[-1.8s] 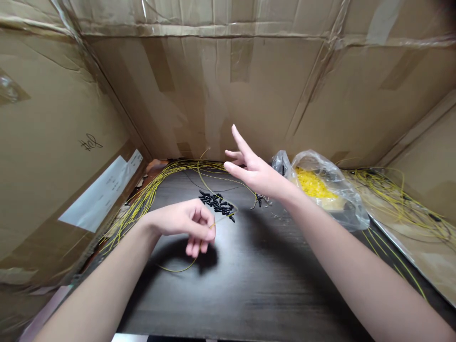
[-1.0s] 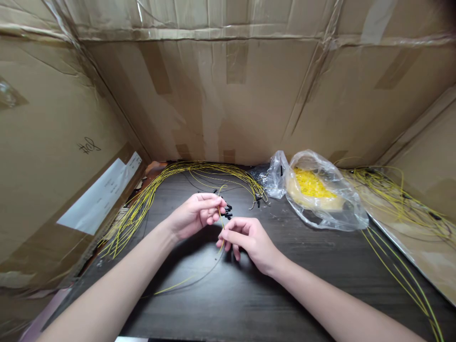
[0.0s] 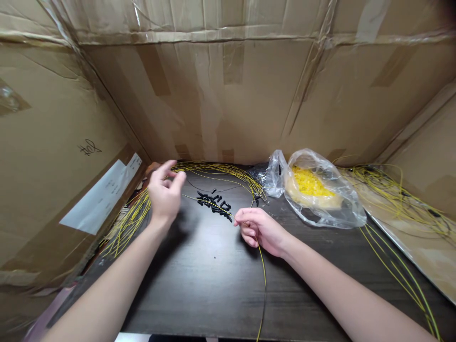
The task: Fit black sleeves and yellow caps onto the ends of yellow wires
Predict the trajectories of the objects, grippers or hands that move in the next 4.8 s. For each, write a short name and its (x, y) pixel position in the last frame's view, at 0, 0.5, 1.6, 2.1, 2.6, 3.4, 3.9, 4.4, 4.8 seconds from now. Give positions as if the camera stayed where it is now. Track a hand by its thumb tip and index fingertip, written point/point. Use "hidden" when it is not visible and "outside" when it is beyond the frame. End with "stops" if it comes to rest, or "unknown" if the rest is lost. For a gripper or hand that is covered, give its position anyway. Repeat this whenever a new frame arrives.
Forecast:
thin yellow wire: (258, 245) (250, 234) (221, 228) (199, 233) (181, 246) (177, 253) (177, 255) (177, 257) (176, 260)
left hand: (186, 179)/(183, 170) (222, 218)/(218, 227) (218, 228)/(213, 234) (222, 229)/(220, 234) (223, 225)/(220, 229) (231, 212)/(230, 217) (232, 212)/(230, 218) stops
right hand: (237, 220)/(238, 225) (235, 221)/(236, 226) (234, 230)/(235, 237) (234, 232)/(235, 239) (240, 223)/(242, 227) (244, 201)/(245, 205) (242, 203)/(242, 206) (241, 204)/(241, 206) (240, 206)/(240, 208)

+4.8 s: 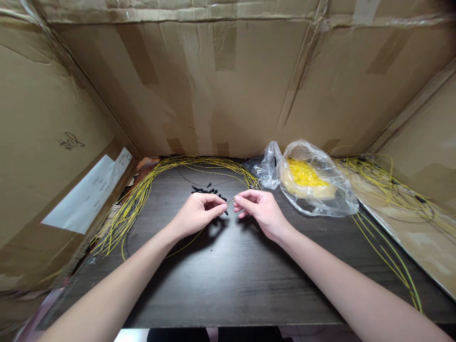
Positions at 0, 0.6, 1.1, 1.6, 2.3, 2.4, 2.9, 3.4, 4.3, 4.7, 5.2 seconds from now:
thin yellow wire: (170, 256) (169, 265) (166, 268) (163, 271) (161, 270) (161, 269) (159, 275) stops
left hand: (229, 207)/(229, 211) (230, 207)/(230, 213) (228, 211)/(228, 217) (228, 217)/(227, 222) (230, 218)/(227, 221) (230, 216)/(228, 220) (229, 216)/(226, 221) (230, 219)/(227, 224) (228, 219)/(226, 223) (225, 217)/(224, 220) (226, 219)/(226, 224)
right hand: (235, 199)/(235, 201) (232, 203)/(232, 206) (236, 201)/(234, 199) (235, 215)/(233, 218) (232, 218)/(232, 220) (232, 217)/(232, 219) (235, 218)/(232, 218) (234, 220)/(233, 220) (235, 220)/(235, 220) (239, 216)/(239, 217) (236, 220)/(237, 223)

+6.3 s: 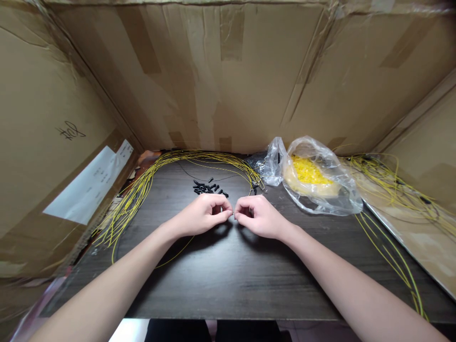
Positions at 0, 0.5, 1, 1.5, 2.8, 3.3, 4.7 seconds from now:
left hand: (232, 214)/(229, 219) (232, 215)/(230, 219) (233, 215)/(231, 220) (234, 216)/(233, 221) (232, 217)/(229, 225) (231, 219)/(229, 224) (224, 211)/(223, 217)
right hand: (239, 218)/(239, 222) (239, 217)/(239, 222) (238, 217)/(239, 222) (238, 218)/(241, 224) (238, 219)/(238, 226) (238, 219)/(238, 225) (233, 210)/(232, 212)

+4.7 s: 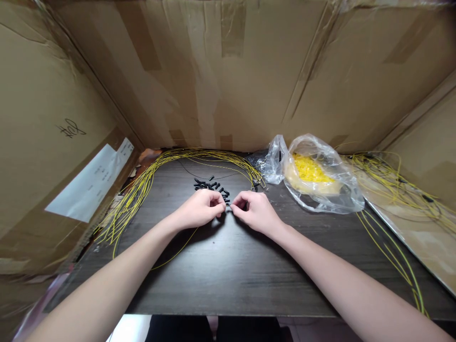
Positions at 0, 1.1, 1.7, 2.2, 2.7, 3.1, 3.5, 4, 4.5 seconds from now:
thin yellow wire: (158, 267) (160, 267) (156, 262) (156, 262) (156, 262) (158, 259) (158, 258) (161, 254) (162, 252)

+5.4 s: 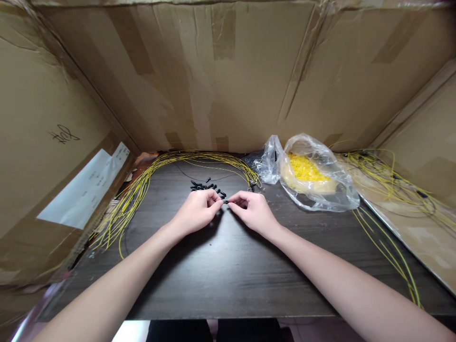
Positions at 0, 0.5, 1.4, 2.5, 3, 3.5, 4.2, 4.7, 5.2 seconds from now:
thin yellow wire: (160, 256) (161, 255) (164, 253) (165, 252) stops
right hand: (230, 205)/(226, 204) (230, 206)/(226, 205) (231, 206)/(226, 204) (234, 201)/(230, 199) (235, 198)/(230, 196) (230, 204)/(232, 208) (235, 207)/(234, 210) stops

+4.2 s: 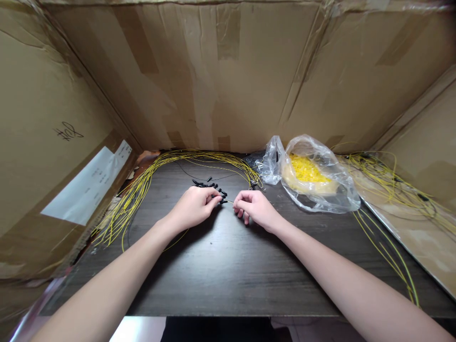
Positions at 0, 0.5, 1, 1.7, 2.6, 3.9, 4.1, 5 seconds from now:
left hand: (222, 199)/(222, 202) (222, 200)/(222, 203) (223, 204)/(223, 205) (225, 206)/(224, 208) (225, 205)/(224, 208) (228, 210)/(226, 215) (228, 210)/(225, 216) (225, 206)/(222, 213)

